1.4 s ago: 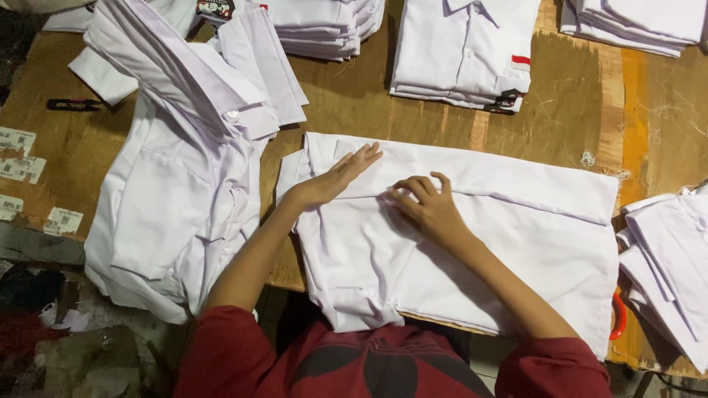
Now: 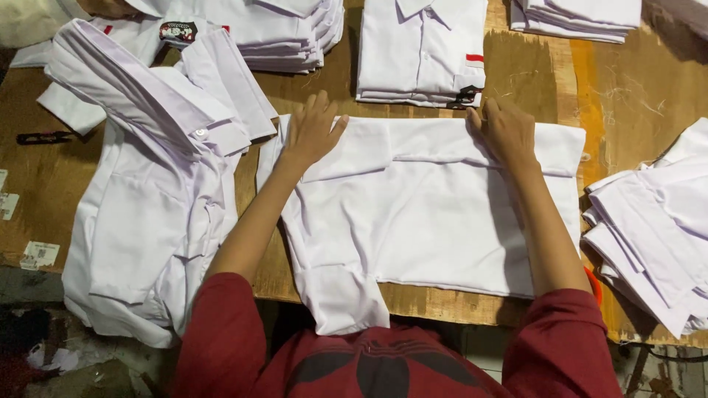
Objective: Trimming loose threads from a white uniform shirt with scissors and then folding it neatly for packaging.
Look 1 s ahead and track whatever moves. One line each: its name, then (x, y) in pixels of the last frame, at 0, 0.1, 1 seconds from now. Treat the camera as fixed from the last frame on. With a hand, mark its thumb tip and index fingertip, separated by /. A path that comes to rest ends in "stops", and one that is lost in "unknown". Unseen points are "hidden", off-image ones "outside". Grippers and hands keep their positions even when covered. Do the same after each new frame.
left hand: (348, 119)/(333, 122) (348, 118)/(334, 116) (359, 234)/(362, 231)
right hand: (466, 114)/(490, 118) (468, 117)/(485, 114) (575, 261)/(586, 265)

